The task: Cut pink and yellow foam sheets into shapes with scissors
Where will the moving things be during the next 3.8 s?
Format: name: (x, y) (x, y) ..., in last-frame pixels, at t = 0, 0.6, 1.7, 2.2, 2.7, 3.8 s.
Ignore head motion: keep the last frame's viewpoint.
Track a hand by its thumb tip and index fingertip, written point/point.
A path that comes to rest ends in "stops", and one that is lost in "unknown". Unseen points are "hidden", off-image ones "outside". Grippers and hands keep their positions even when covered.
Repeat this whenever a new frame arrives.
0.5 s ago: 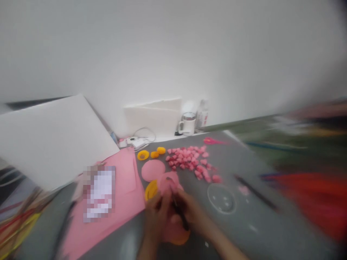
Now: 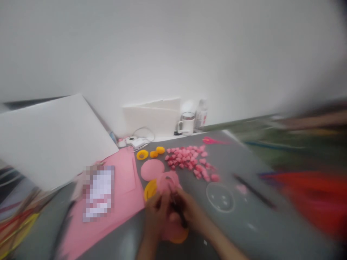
black-handled scissors: (178, 209) (179, 206) (179, 207) (179, 207) (181, 202) (183, 206)
left hand: (168, 192)/(167, 208) (168, 193)/(165, 206) (161, 190)/(163, 201) (166, 190)/(167, 202) (168, 192)/(169, 199) (171, 194)/(167, 204)
right hand: (169, 221)/(164, 197) (175, 216)/(170, 196) (172, 222)/(173, 204) (175, 224)/(172, 201) (179, 217)/(177, 198) (182, 224)/(169, 191)

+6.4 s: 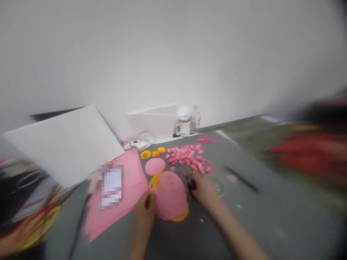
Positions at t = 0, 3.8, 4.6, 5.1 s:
black-handled scissors: (190, 183) (198, 195) stops

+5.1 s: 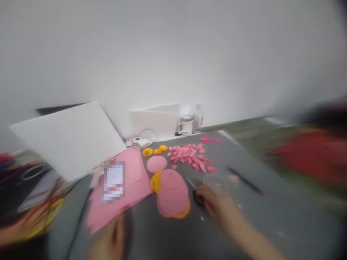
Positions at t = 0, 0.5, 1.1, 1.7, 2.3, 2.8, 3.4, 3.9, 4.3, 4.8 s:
black-handled scissors: (197, 194) (199, 193) (211, 201) (176, 192) (180, 188) (179, 185) (185, 172) (199, 177) (203, 189) (200, 189)
spiral-cut pink foam piece: (173, 187) (173, 187) (173, 187) (171, 183) (171, 185) (169, 182) (171, 186) (174, 180) stops
left hand: (126, 225)/(130, 218) (161, 216)/(158, 206) (162, 209)/(163, 206) unknown
right hand: (207, 195)/(197, 194) (204, 196)/(197, 191) (202, 196)/(205, 179) (176, 188)/(171, 187) (183, 186)/(177, 183) (182, 185)/(176, 181) (185, 172)/(181, 169) (196, 175)/(191, 173) (192, 186)/(191, 181) (190, 183)/(190, 182)

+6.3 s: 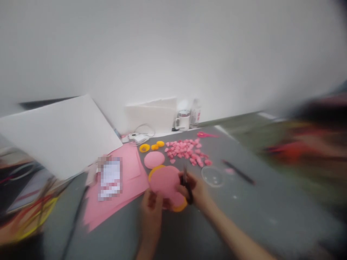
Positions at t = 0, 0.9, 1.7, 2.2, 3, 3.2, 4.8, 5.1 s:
black-handled scissors: (187, 187) (184, 205) (179, 206) (173, 179) (175, 182) (176, 180) (172, 186) (171, 184)
pink foam circle: (164, 183) (155, 180) (155, 183) (151, 172) (153, 173) (153, 172) hidden (151, 178)
left hand: (162, 192)/(162, 193) (164, 189)/(168, 200) (163, 189)/(166, 204) (160, 173)/(161, 187) (164, 169)/(165, 183) (164, 170)/(165, 183) unknown
right hand: (175, 186)/(178, 178) (179, 224)/(174, 200) (174, 226)/(171, 199) (172, 190)/(166, 179) (172, 191)/(167, 180) (174, 189)/(168, 179) (165, 187)/(165, 185) (163, 190)/(165, 186)

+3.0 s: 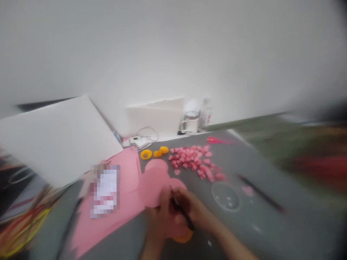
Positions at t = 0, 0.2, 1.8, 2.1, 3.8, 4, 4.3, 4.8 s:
right hand: (175, 224)/(170, 203) (178, 223)/(171, 201) (167, 213)/(167, 208) (164, 218)/(168, 209) (167, 222)/(168, 207) (167, 220)/(169, 206) (166, 218)/(169, 207) (168, 221)/(168, 204)

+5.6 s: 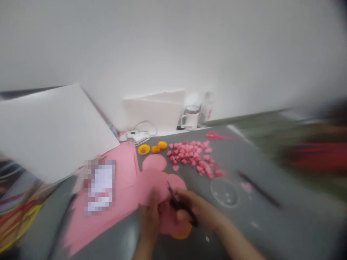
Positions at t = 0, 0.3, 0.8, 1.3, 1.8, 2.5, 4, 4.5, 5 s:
pink foam circle: (151, 188) (150, 187) (153, 188) (156, 189) (157, 188) (156, 186) (157, 185) stops
right hand: (179, 222)/(168, 205) (180, 219)/(171, 199) (182, 224)/(172, 210) (175, 218)/(168, 200) (171, 210)/(171, 201) (171, 209)/(170, 202) (174, 212)/(171, 197) stops

